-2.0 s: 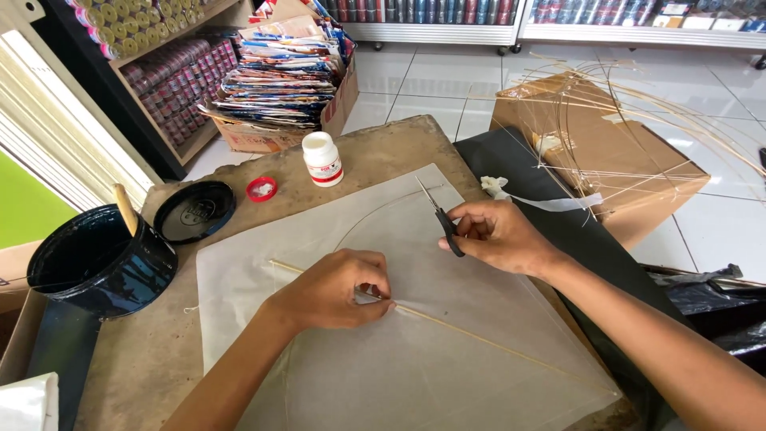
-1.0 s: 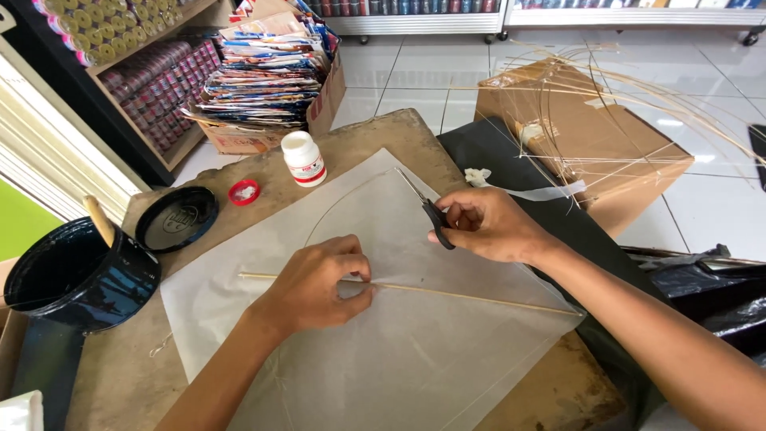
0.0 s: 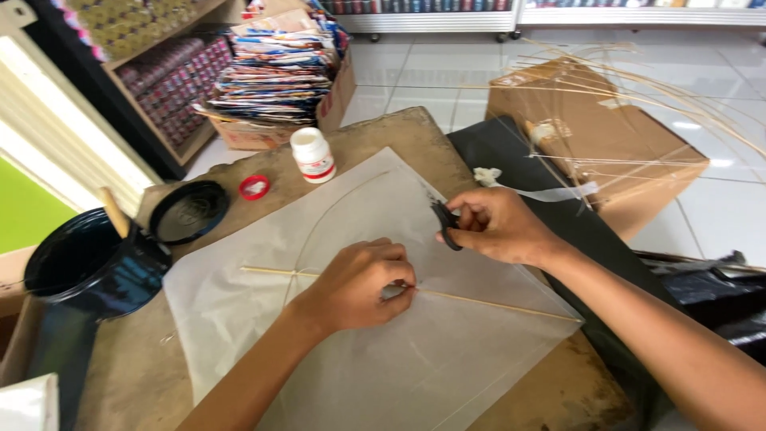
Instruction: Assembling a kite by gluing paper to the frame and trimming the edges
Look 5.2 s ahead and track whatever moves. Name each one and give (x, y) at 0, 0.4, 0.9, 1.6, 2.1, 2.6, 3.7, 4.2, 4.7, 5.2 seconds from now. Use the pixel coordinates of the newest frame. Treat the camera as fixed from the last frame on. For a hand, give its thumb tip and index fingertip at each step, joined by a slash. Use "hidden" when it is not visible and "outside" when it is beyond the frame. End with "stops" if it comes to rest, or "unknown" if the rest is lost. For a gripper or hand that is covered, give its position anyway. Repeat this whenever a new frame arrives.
white paper kite with bamboo frame: (361, 297) (361, 298) (340, 303) (336, 304) (333, 306) (337, 309) (343, 307) (349, 305) (349, 305) (358, 307)
left hand: (415, 289)/(408, 294) (407, 288)/(394, 297) (394, 292)/(378, 303) (397, 300)/(393, 305) (410, 312)/(418, 318) (411, 308)/(408, 318) (375, 291)/(387, 293) (325, 257)/(332, 256) (294, 232)/(293, 223) (303, 237)/(309, 230)
right hand: (448, 239)/(445, 214) (451, 236)/(444, 214) (451, 234)/(447, 213) (445, 236)/(440, 219) (436, 235)/(443, 229) (440, 237)/(440, 211) (445, 240)/(440, 220) stops

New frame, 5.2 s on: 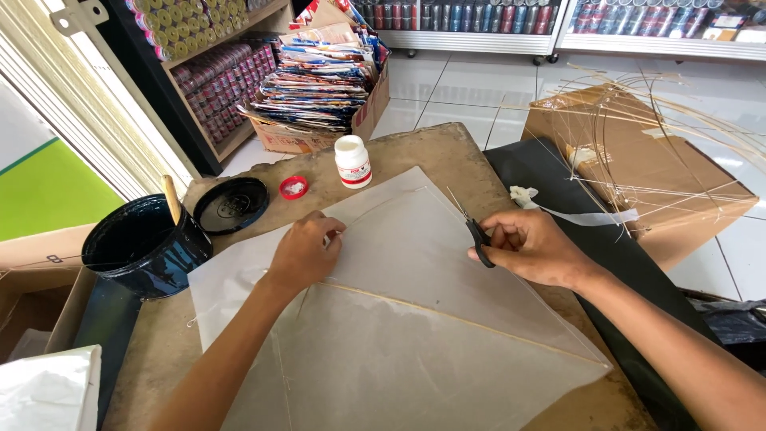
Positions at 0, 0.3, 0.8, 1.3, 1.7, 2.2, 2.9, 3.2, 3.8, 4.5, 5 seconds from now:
black-handled scissors: (473, 227) (474, 224) (474, 225) (472, 227) (470, 231) (472, 238) (474, 228) (471, 232) (473, 226) (499, 235) (501, 241)
white paper kite with bamboo frame: (388, 311) (384, 327) (379, 329) (365, 338) (348, 340) (347, 335) (343, 333) (342, 332) (343, 329) (354, 324) (345, 321)
left hand: (337, 239)/(343, 233) (350, 242)/(361, 238) (370, 247)/(382, 245) (377, 252)/(389, 253) (384, 262)/(394, 266) (392, 276)/(406, 263) (363, 277)/(381, 273) (368, 280)/(384, 285) (453, 260)/(469, 262) (454, 257)/(477, 255) (454, 267)/(469, 256)
right hand: (480, 256)/(474, 237) (482, 254)/(476, 235) (480, 254)/(474, 235) (481, 256)/(474, 235) (477, 262)/(473, 242) (486, 265)/(477, 243) (475, 257)/(474, 241) (482, 260)/(475, 238) (481, 253)/(481, 236) (505, 270)/(501, 249) (508, 274)/(501, 254)

